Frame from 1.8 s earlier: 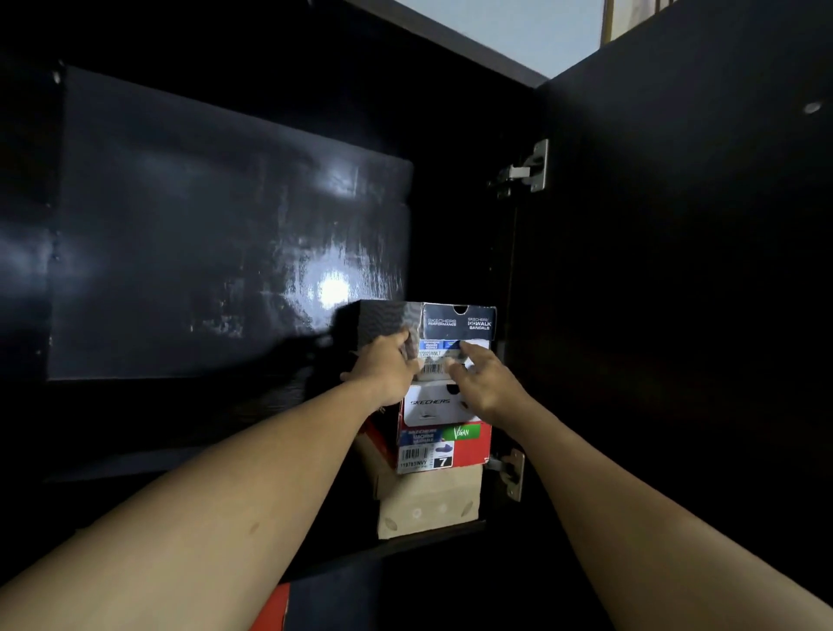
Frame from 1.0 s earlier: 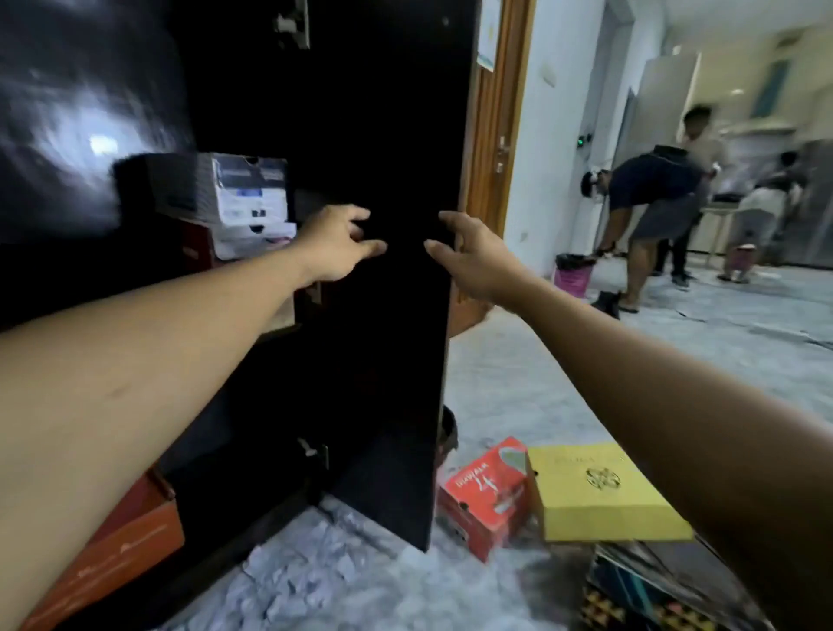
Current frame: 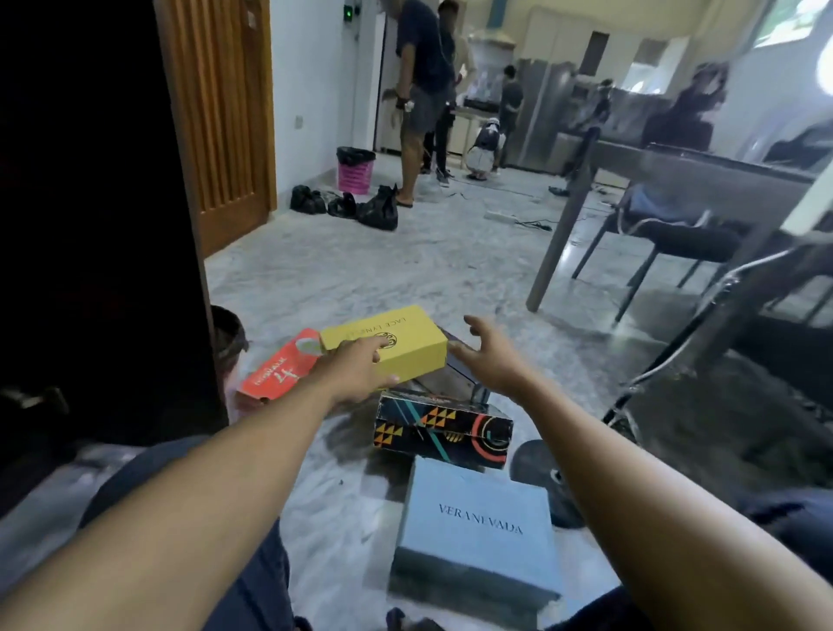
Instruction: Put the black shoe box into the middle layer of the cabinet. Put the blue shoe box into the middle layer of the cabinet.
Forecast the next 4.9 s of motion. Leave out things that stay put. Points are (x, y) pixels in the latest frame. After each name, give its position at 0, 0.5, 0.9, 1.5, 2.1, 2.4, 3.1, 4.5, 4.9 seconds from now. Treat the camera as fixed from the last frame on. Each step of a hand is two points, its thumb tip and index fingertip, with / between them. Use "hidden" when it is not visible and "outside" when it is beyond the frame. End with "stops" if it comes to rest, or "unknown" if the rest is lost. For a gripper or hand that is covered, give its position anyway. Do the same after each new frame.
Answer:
light blue Veranevada shoe box: (478, 533) (478, 533) (511, 494) (502, 496) (449, 476) (321, 436) outside hidden hidden
left hand: (400, 380)/(385, 340) (444, 524)/(418, 485) (447, 544)/(425, 502) (443, 566)/(428, 496) (395, 526)/(363, 443) (279, 496)/(204, 408) unknown
right hand: (448, 341)/(466, 316) (536, 511)/(565, 491) (510, 555)/(545, 516) (509, 580)/(540, 530) (463, 530)/(499, 460) (362, 480)/(406, 394) outside outside outside

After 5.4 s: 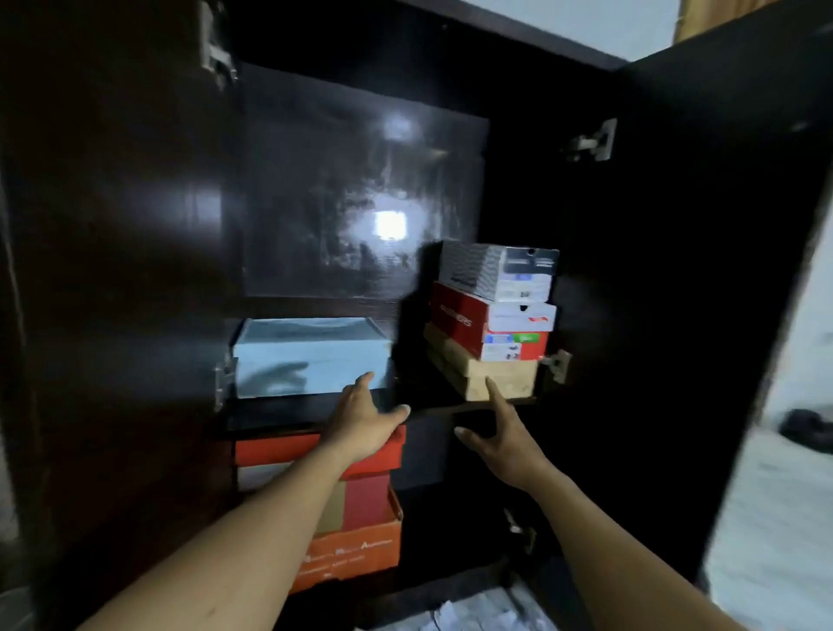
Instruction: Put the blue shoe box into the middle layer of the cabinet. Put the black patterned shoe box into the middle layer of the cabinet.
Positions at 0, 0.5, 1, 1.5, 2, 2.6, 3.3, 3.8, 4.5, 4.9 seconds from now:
black patterned Foamies shoe box: outside outside outside outside outside outside (503, 469) (370, 332) (330, 301) (323, 306)
left hand: (407, 405)/(370, 373) outside/(792, 551) outside outside outside outside (446, 514)/(390, 412) (339, 352)/(272, 307) (305, 335)/(267, 300) (304, 336)/(270, 301)
right hand: (455, 431)/(488, 378) outside unknown

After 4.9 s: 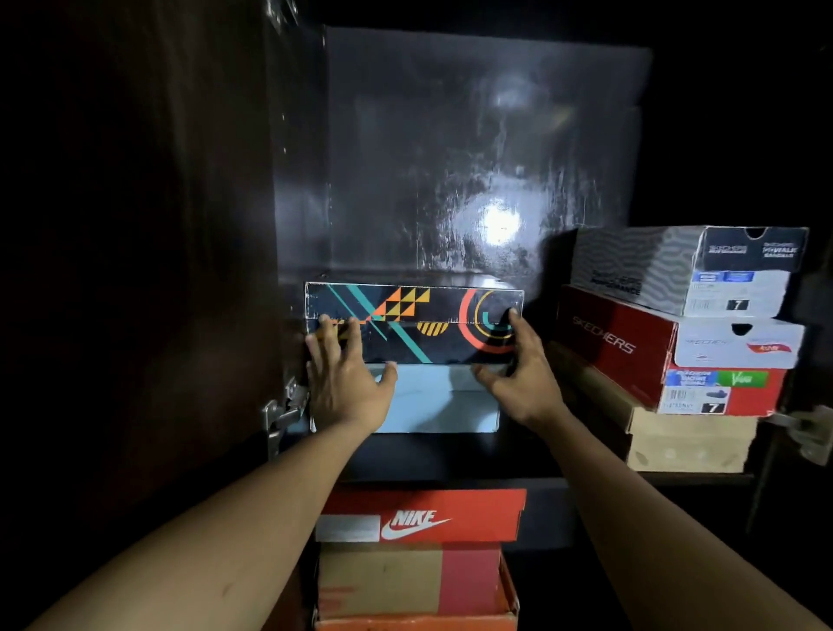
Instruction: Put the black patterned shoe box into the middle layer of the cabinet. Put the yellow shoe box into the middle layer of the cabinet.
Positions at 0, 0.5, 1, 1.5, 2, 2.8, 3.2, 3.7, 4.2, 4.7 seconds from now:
left hand: (390, 360)/(349, 314) (397, 358)/(349, 309) (608, 422)/(512, 324) unknown
right hand: (476, 369)/(513, 314) (485, 369)/(520, 307) (763, 466)/outside unknown

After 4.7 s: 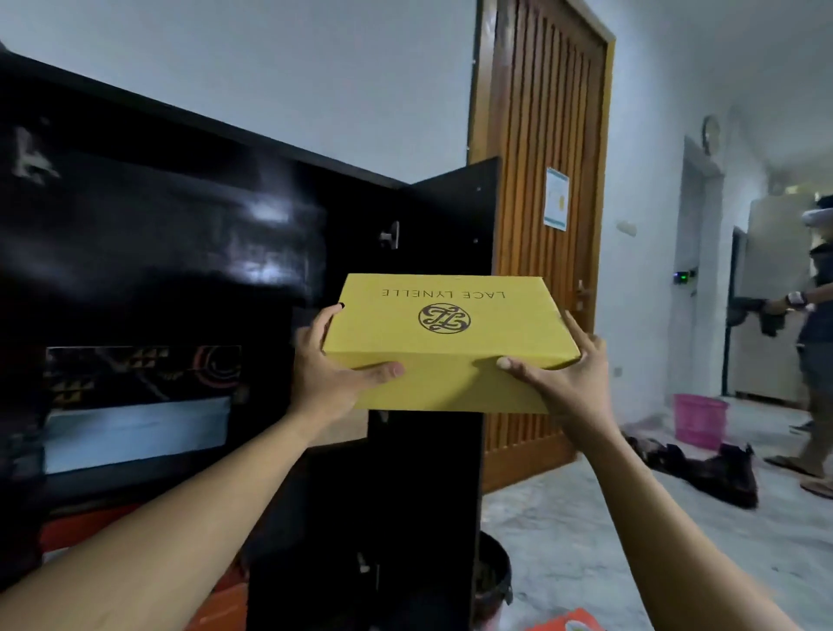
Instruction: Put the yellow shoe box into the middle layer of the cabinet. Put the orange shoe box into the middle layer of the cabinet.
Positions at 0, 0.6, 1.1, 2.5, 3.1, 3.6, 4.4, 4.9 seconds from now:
yellow Lace Lynelle shoe box: (445, 341) (204, 299) (169, 317) (166, 307) stops
orange GoWalk shoe box: (569, 622) (569, 622) (569, 622) (569, 622) (569, 622) (569, 622) outside outside
left hand: (399, 366)/(346, 304) (170, 321)/(97, 269) (110, 318)/(83, 292) (322, 368)/(299, 335) (586, 487)/(555, 444) outside/(547, 630) outside outside/(524, 606)
right hand: (503, 359)/(558, 310) (263, 310)/(301, 296) (220, 333)/(245, 314) (366, 355)/(399, 324) (661, 497)/(701, 472) (620, 628)/(649, 613) outside outside

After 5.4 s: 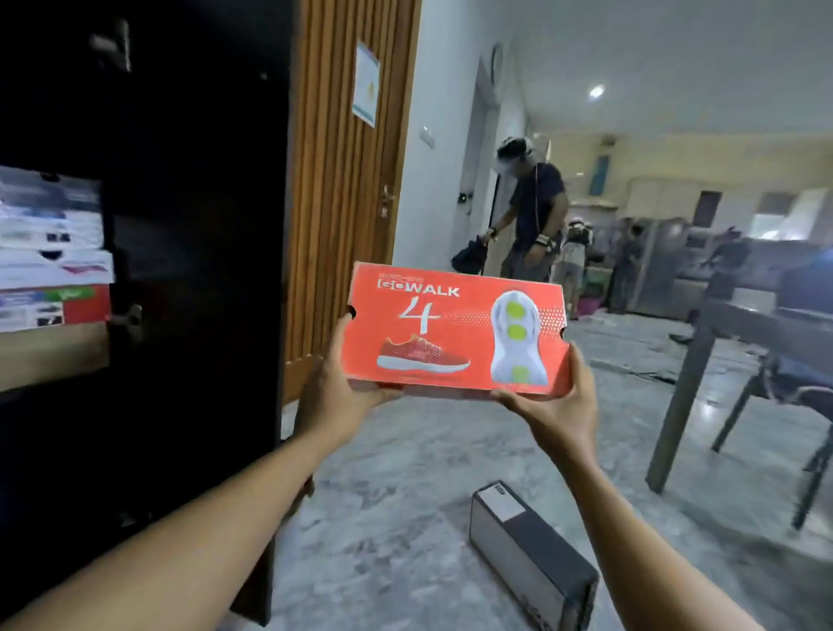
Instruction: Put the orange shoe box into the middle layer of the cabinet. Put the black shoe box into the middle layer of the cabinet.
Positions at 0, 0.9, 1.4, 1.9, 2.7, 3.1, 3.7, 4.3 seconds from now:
orange GoWalk shoe box: (456, 330) outside outside outside outside stops
left hand: (409, 393)/(354, 316) outside unknown
right hand: (491, 396)/(548, 345) outside/(112, 112) outside outside outside (24, 238)/(88, 187) (406, 361)/(440, 329) (527, 509)/(557, 502)

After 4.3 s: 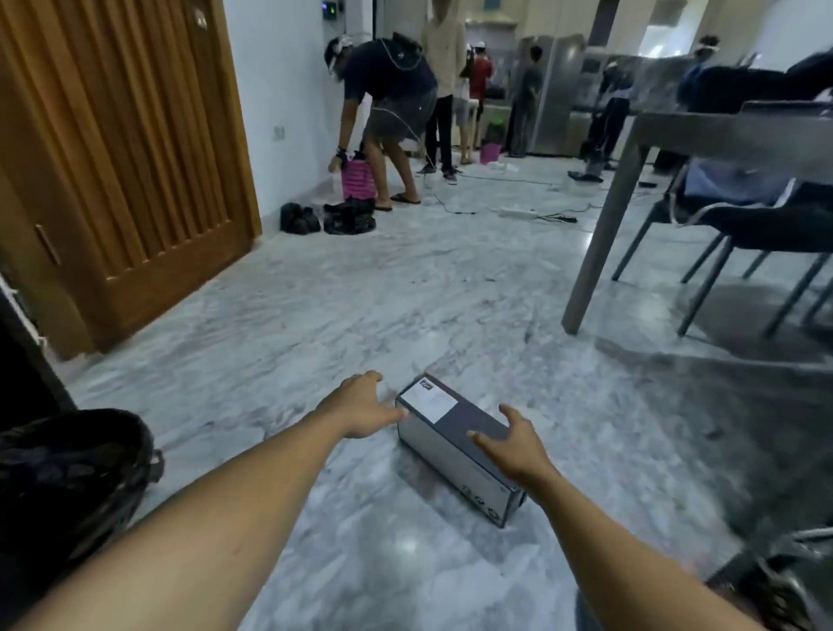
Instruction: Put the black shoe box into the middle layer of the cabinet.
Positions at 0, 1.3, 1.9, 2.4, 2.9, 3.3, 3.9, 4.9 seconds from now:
black Onitsuka Tiger shoe box: (458, 445) (440, 469) (436, 479) (437, 461) (427, 323) outside hidden hidden
left hand: (407, 410)/(378, 374) (401, 451)/(365, 402) (398, 469)/(387, 443) (398, 456)/(379, 406) (357, 350)/(331, 253) unknown
right hand: (468, 431)/(502, 406) (474, 471)/(522, 451) (480, 473)/(494, 465) (480, 468)/(497, 449) (504, 353)/(535, 297) outside unknown

